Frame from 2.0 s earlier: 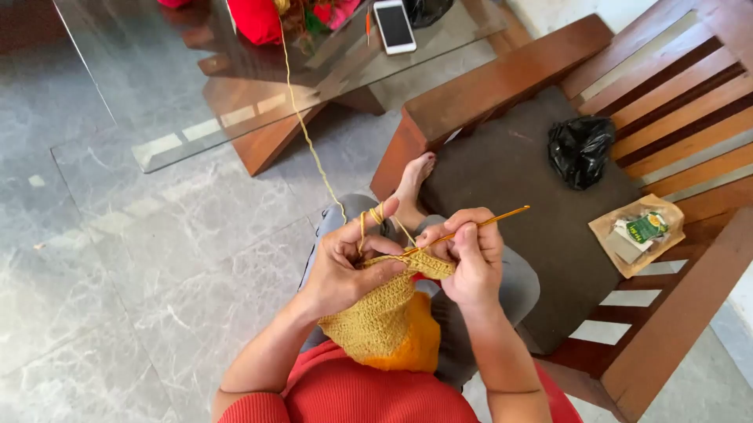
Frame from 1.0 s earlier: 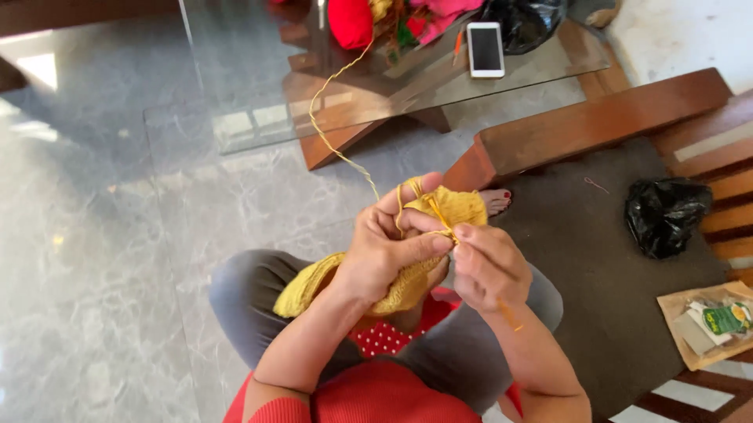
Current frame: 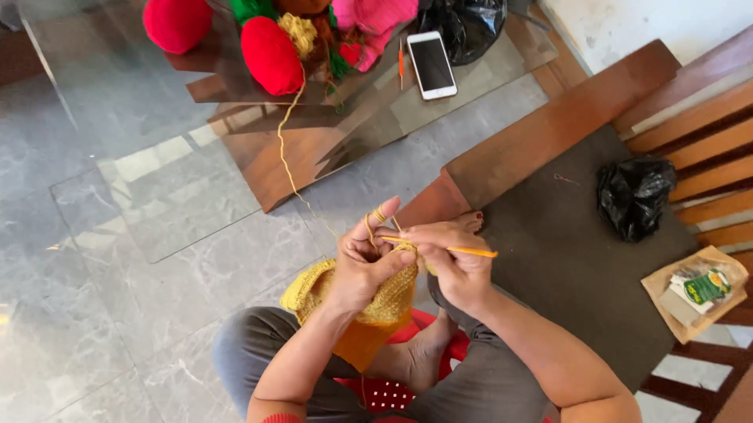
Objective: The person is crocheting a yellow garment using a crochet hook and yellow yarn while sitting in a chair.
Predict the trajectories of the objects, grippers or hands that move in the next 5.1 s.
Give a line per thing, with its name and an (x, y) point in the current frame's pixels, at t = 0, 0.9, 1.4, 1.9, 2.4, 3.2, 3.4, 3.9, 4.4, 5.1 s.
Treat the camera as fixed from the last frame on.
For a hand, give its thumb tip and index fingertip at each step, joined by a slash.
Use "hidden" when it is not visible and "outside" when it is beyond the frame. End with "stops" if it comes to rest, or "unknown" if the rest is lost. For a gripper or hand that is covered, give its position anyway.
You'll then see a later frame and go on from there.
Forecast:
orange-gold crochet hook: (438, 246) (419, 255) (458, 256) (471, 241) (458, 239) (458, 265) (467, 259) (465, 272) (446, 283) (474, 275)
yellow crocheted garment: (371, 303) (375, 294) (381, 281) (384, 284) (391, 281) (396, 276) (389, 269) (400, 283) (385, 279) (379, 276)
left hand: (413, 257)/(397, 204) (403, 252)/(368, 196) (406, 263)/(388, 208) (407, 275)/(404, 218) (409, 271)/(403, 253) (405, 290)/(344, 188) (379, 230)/(375, 207) (417, 292)/(364, 198) (412, 287)/(371, 207) (409, 278)/(366, 198)
right hand: (414, 245)/(409, 235) (402, 253)/(395, 244) (440, 246)/(431, 243) (467, 238)/(459, 247) (453, 234)/(439, 240) (443, 262)/(430, 265) (460, 256)/(445, 262) (454, 270)/(435, 271) (437, 281)/(419, 274) (463, 274)/(445, 263)

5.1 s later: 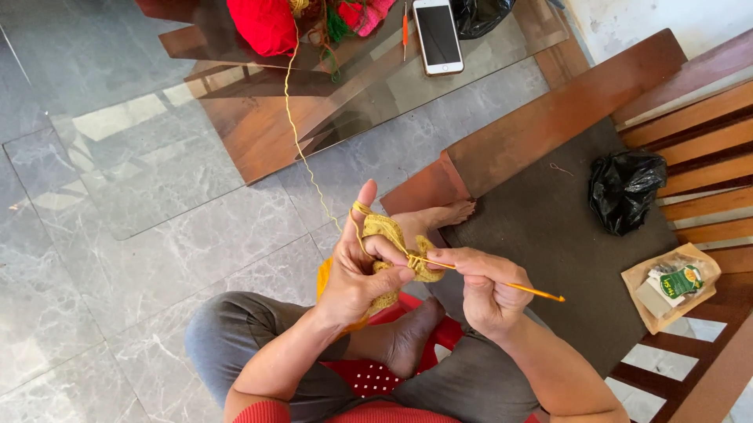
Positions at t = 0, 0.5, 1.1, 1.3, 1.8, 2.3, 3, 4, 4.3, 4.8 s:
orange-gold crochet hook: (485, 277) (484, 281) (476, 281) (476, 286) (484, 269) (483, 254) (485, 257) (482, 268) (472, 281) (473, 239)
yellow crocheted garment: (381, 276) (375, 299) (375, 308) (375, 307) (373, 285) stops
left hand: (413, 277)/(366, 189) (396, 286)/(402, 203) (390, 296)/(430, 231) (387, 297)/(426, 233) (411, 285)/(412, 235) (410, 272)/(408, 244) (411, 273)/(407, 249) (413, 270)/(410, 246) (408, 268)/(404, 243) (409, 266)/(405, 243)
right hand: (474, 278)/(453, 263) (484, 285)/(463, 277) (471, 285)/(453, 280) (468, 292)/(450, 284) (475, 268)/(460, 265) (481, 251)/(466, 254) (483, 258)/(467, 254) (467, 265)/(454, 259) (455, 275)/(444, 266) (478, 237)/(461, 238)

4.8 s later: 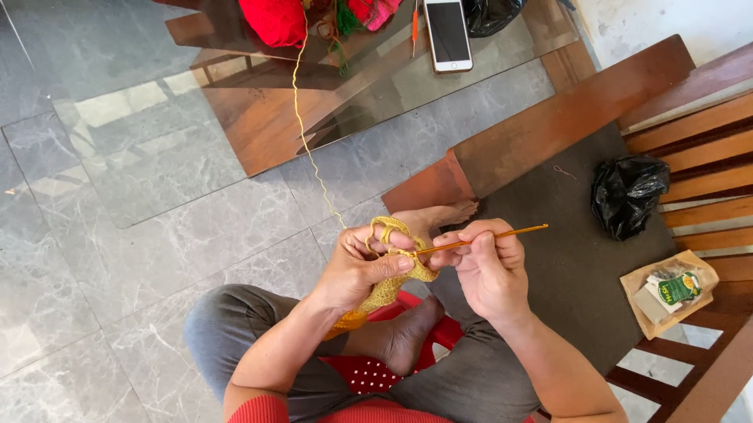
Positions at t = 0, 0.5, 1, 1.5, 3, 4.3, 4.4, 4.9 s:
orange-gold crochet hook: (480, 240) (484, 246) (486, 245) (464, 237) (465, 260) (460, 251) (461, 259) (452, 304)
yellow crocheted garment: (382, 282) (381, 282) (379, 282) (378, 261) (371, 241) (382, 272) (382, 280) (377, 301)
left hand: (415, 264)/(411, 241) (419, 267)/(414, 247) (421, 269)/(417, 249) (417, 265)/(412, 245) (403, 247)/(394, 238) (393, 260)/(407, 212) (390, 269)/(414, 221) (379, 274)/(420, 240)
right hand: (486, 238)/(468, 238) (484, 245)/(467, 245) (482, 242)/(465, 243) (469, 234)/(451, 235) (456, 257)/(440, 250) (455, 252)/(436, 244) (447, 263)/(430, 252) (448, 315)/(425, 309)

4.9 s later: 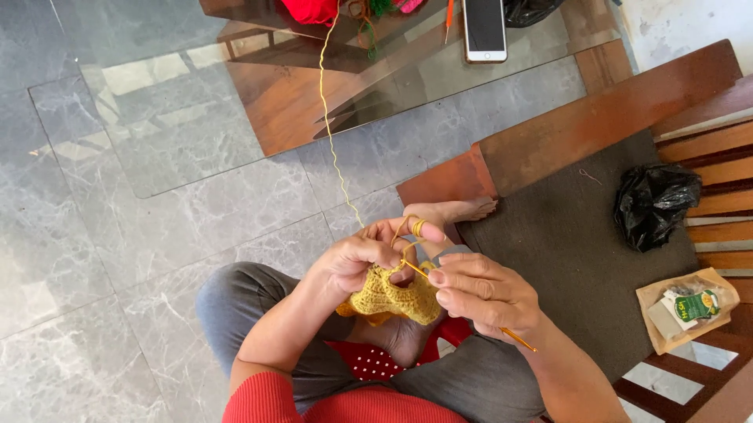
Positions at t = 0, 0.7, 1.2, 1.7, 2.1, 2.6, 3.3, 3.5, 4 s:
orange-gold crochet hook: (468, 304) (488, 257) (472, 245) (482, 282) (516, 247) (509, 237) (510, 252) (484, 288) (491, 311)
yellow crocheted garment: (391, 294) (388, 288) (392, 242) (414, 282) (422, 280) (415, 279) (417, 272) (419, 253) (396, 299)
left hand: (393, 266)/(438, 234) (411, 277)/(430, 226) (444, 273)/(408, 187) (437, 267)/(428, 187) (440, 275)/(434, 197) (437, 273)/(435, 201) (434, 263)/(432, 210) (429, 260)/(428, 218) (427, 273)/(425, 214)
right hand: (464, 315)/(439, 306) (488, 257)/(470, 253) (462, 242)/(445, 236) (455, 261)/(453, 249) (508, 241)/(484, 242) (508, 235)/(489, 245) (493, 244)/(468, 250) (452, 272)/(450, 268) (470, 308)/(465, 292)

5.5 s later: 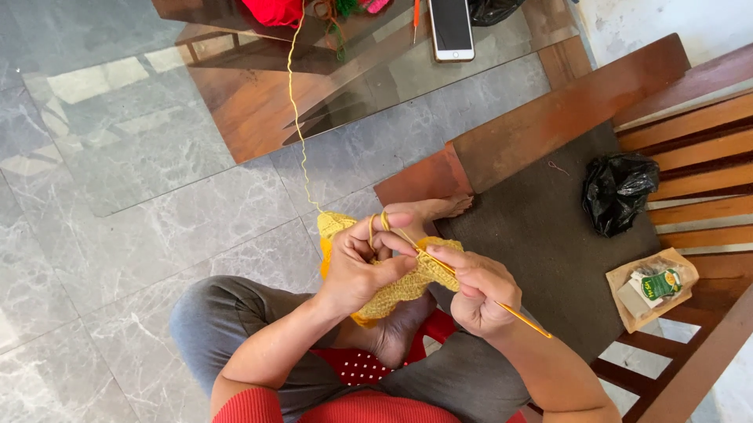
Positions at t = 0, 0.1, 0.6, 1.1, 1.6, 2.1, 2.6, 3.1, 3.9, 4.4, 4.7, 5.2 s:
orange-gold crochet hook: (482, 293) (486, 293) (495, 265) (481, 244) (463, 252) (469, 257) (446, 290) (477, 289) (465, 310) (466, 321) (452, 317) (463, 308)
yellow crocheted garment: (394, 282) (394, 282) (394, 290) (391, 283) (391, 277) (394, 274) (385, 254) (384, 261) (381, 264) (384, 272) (375, 258) (375, 265)
left hand: (418, 267)/(410, 219) (420, 263)/(415, 229) (421, 273)/(417, 234) (402, 253)/(396, 248) (384, 233)/(390, 184) (433, 315)/(404, 193) (426, 286)/(388, 205) (415, 267)/(394, 195) (405, 267)/(392, 200) (397, 270)/(401, 208) (403, 267)/(404, 220) (404, 269)/(395, 211)
right hand: (468, 295)/(459, 275) (469, 293)/(462, 277) (487, 251)/(475, 263) (482, 237)/(467, 243) (463, 246)/(449, 254) (470, 251)/(451, 255) (429, 284)/(423, 283) (459, 289)/(451, 277) (450, 293)/(446, 292) (449, 303)/(444, 304) (430, 293)/(436, 299) (449, 302)/(445, 296)

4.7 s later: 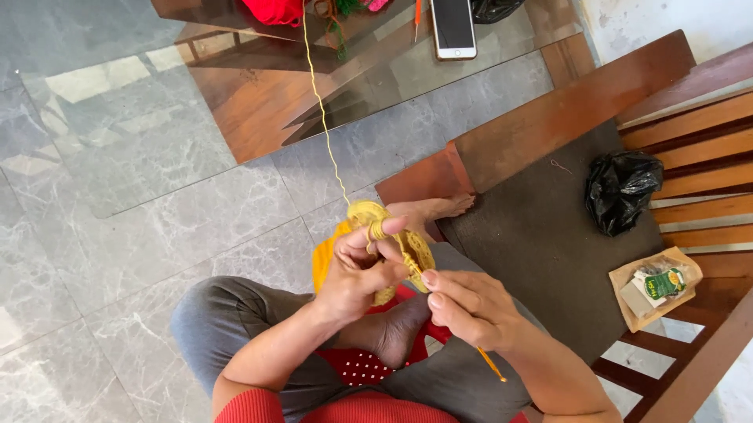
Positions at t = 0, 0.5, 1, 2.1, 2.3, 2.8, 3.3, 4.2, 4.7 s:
orange-gold crochet hook: (454, 318) (465, 309) (473, 317) (471, 254) (496, 271) (502, 274) (492, 245) (475, 287) (447, 293)
yellow crocheted garment: (376, 258) (376, 266) (375, 265) (379, 256) (416, 274) (406, 285) (402, 281) (414, 266) (397, 273)
left hand: (405, 267)/(405, 221) (406, 270)/(396, 211) (395, 267)/(405, 221) (434, 296)/(427, 216) (425, 273)/(425, 210) (431, 279)/(425, 212) (425, 280)/(429, 239) (421, 264)/(425, 241) (416, 272)/(413, 224)
right hand: (432, 294)/(437, 300) (451, 303)/(446, 297) (457, 305)/(456, 300) (457, 256)/(442, 253) (462, 256)/(454, 243) (497, 269)/(479, 257) (485, 241)/(468, 252) (442, 274)/(436, 268) (430, 287)/(424, 283)

